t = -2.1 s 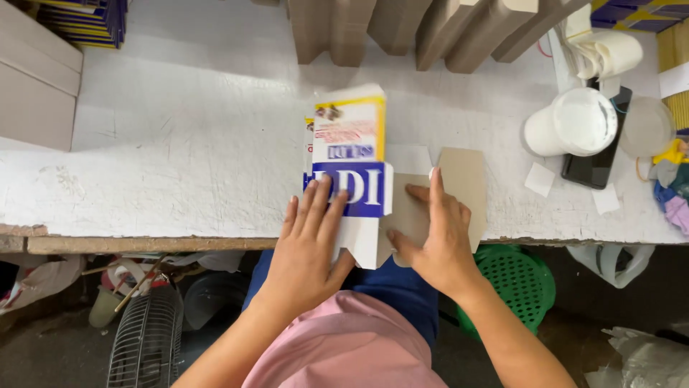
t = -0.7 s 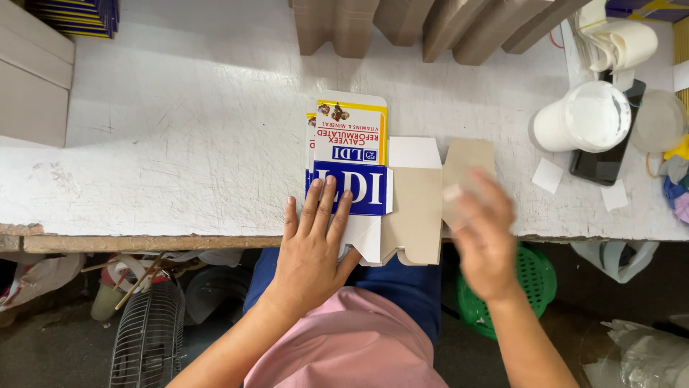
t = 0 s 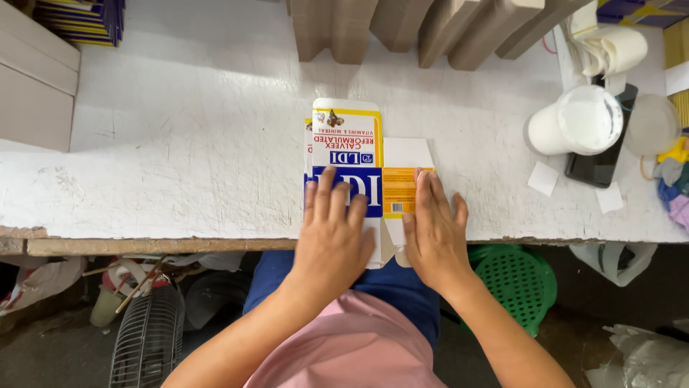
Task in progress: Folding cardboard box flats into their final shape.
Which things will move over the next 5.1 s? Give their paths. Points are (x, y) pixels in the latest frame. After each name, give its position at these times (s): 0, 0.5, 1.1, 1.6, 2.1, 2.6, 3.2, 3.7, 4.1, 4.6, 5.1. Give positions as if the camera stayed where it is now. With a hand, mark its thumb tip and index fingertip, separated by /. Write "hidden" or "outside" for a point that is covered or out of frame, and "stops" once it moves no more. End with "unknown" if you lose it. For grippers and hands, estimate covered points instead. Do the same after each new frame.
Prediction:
printed LDI cardboard box flat: hidden hidden (364, 193) (380, 200) (382, 201) (384, 198) (372, 192) stops
printed LDI cardboard box flat: hidden hidden hidden hidden hidden hidden hidden hidden hidden (362, 140) (362, 189)
left hand: (370, 232)/(360, 190) (398, 236)/(392, 188) (383, 237)/(381, 217) (371, 259)/(354, 194) (369, 259)/(356, 195) (368, 258)/(355, 192) (364, 228)/(363, 188) (394, 234)/(381, 178) (395, 240)/(390, 189) (395, 239)/(385, 197) (337, 240)/(322, 194)
right hand: (408, 215)/(426, 174) (448, 40)/outside (411, 231)/(414, 185) (423, 217)/(422, 171) (418, 206)/(395, 186) (489, 221)/(480, 184) (409, 214)/(423, 173) (406, 213)/(422, 169) (470, 67)/outside (437, 208)/(428, 167) (403, 229)/(429, 175)

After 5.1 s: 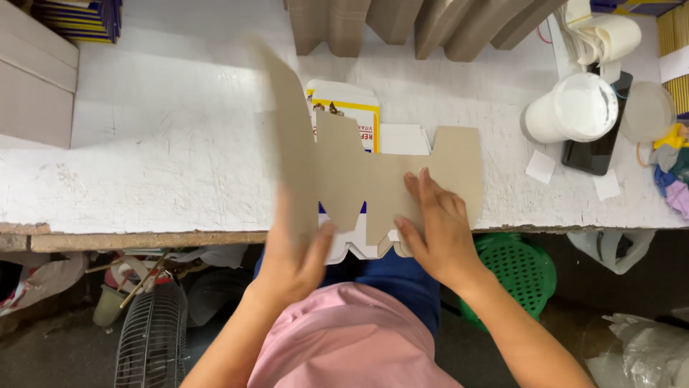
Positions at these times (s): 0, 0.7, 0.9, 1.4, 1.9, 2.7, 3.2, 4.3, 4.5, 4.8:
printed LDI cardboard box flat: (361, 183) (374, 181) (375, 181) (376, 181) (367, 184) (364, 184) (364, 184) hidden hidden hidden
printed LDI cardboard box flat: hidden hidden hidden hidden hidden outside (358, 184) (383, 181) stops
left hand: (336, 233)/(321, 189) (361, 247)/(349, 184) (359, 245)/(348, 183) (378, 254)/(346, 184) (362, 226)/(354, 182) (390, 230)/(386, 183) (372, 265)/(355, 223) (365, 244)/(348, 178) stops
right hand: (402, 224)/(427, 169) (403, 192)/(385, 168) (407, 204)/(384, 183) (488, 201)/(499, 153) (405, 208)/(420, 166) (481, 52)/(483, 3) (405, 219)/(419, 174) (561, 145)/(588, 124) (590, 160)/(586, 136) (421, 195)/(408, 174)

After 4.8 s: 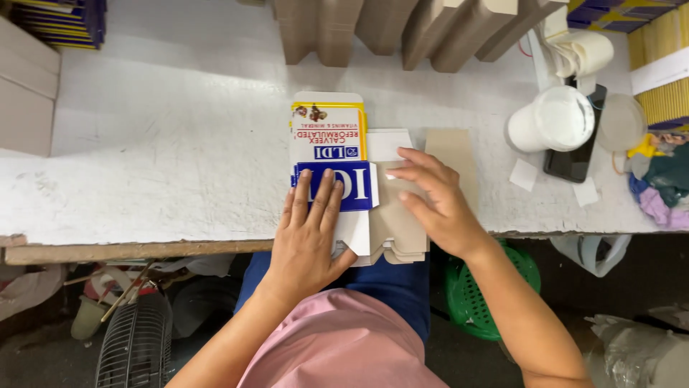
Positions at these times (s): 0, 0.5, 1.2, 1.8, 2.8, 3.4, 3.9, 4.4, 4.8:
printed LDI cardboard box flat: (371, 188) (363, 185) (361, 183) (350, 179) (340, 116) hidden hidden hidden hidden
printed LDI cardboard box flat: hidden hidden hidden hidden (343, 184) (366, 191) (369, 190) (368, 186) (357, 181)
left hand: (352, 246)/(335, 181) (351, 246)/(335, 181) (360, 242)/(337, 181) (384, 229)/(374, 178) (369, 261)/(356, 222) (354, 250)/(339, 187) (355, 249)/(339, 186) (367, 266)/(337, 183) (355, 231)/(342, 182)
right hand: (408, 195)/(395, 175) (391, 187)/(375, 170) (435, 194)/(447, 151) (392, 196)/(409, 140) (395, 217)/(398, 174) (399, 197)/(377, 175) (404, 212)/(378, 199) (483, 202)/(492, 159) (398, 206)/(410, 164)

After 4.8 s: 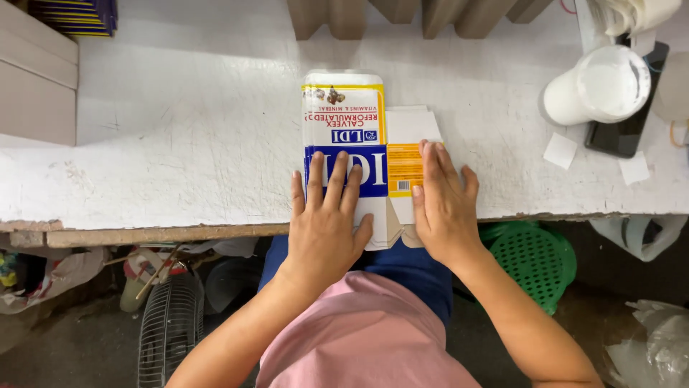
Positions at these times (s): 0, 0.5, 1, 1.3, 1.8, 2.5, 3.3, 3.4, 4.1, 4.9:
printed LDI cardboard box flat: hidden hidden hidden (355, 172) (383, 178) (383, 178) (379, 174) (381, 176) (385, 173) (364, 169)
left hand: (372, 219)/(356, 168) (403, 220)/(396, 170) (400, 217)/(391, 166) (394, 220)/(383, 188) (356, 237)/(338, 168) (361, 235)/(350, 174) (364, 236)/(350, 174) (364, 236)/(350, 174) (372, 241)/(349, 173) (399, 220)/(388, 169)
right hand: (415, 191)/(428, 147) (448, 92)/(469, 29) unknown

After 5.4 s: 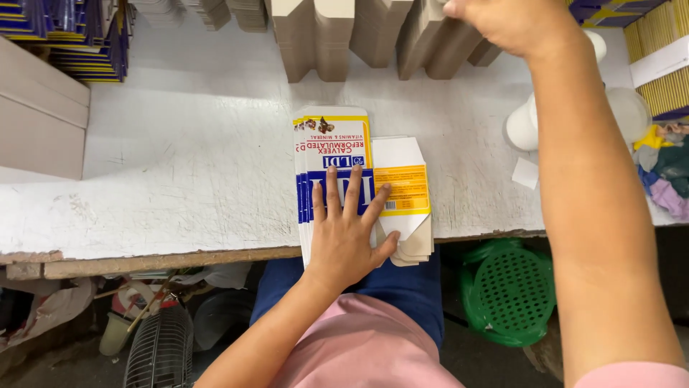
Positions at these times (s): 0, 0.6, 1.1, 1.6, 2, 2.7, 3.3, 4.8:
printed LDI cardboard box flat: hidden (369, 84) (359, 192) (383, 193) (383, 191) (380, 192) (378, 192) (366, 190)
left hand: (394, 233)/(385, 186) (394, 230)/(385, 181) (355, 264)/(342, 217) (365, 250)/(351, 188) (367, 247)/(344, 187) (365, 250)/(352, 190) (365, 246)/(351, 189) (398, 232)/(387, 185)
right hand: (449, 8)/(467, 4) (431, 149)/(419, 123) (406, 215)/(413, 171) (525, 142)/(560, 115) (525, 139)/(543, 119) (402, 193)/(391, 176) (414, 224)/(392, 210) (441, 20)/(465, 7)

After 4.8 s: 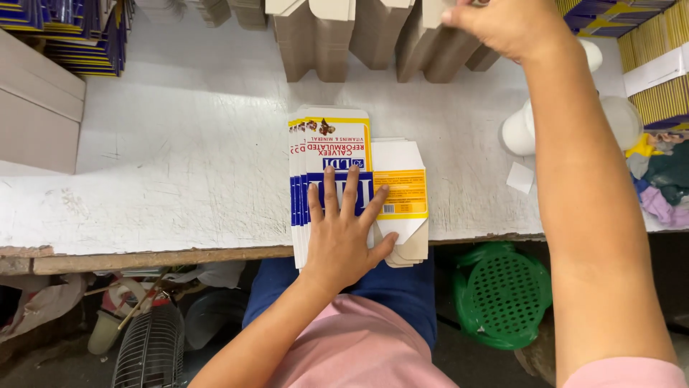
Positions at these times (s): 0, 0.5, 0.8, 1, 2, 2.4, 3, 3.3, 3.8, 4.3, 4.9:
printed LDI cardboard box flat: hidden hidden (403, 12) (346, 188) (371, 193) (372, 191) (363, 188) (363, 189) (363, 190) (363, 190) hidden
printed LDI cardboard box flat: hidden hidden hidden hidden hidden hidden hidden hidden hidden (339, 183) (366, 190)
left hand: (393, 234)/(383, 187) (390, 236)/(381, 188) (390, 236)/(381, 188) (394, 240)/(377, 193) (362, 250)/(341, 186) (361, 249)/(339, 186) (361, 235)/(341, 186) (364, 227)/(345, 183) (390, 234)/(382, 187) (387, 236)/(374, 196) (345, 251)/(343, 187)
right hand: (441, 22)/(466, 10) outside/(465, 1) (456, 37)/(455, 23) (393, 246)/(386, 205) (405, 200)/(385, 184) (411, 222)/(385, 207) (412, 203)/(423, 159) (397, 208)/(408, 166) (434, 63)/(451, 2) (408, 230)/(387, 190) (400, 223)/(418, 169)

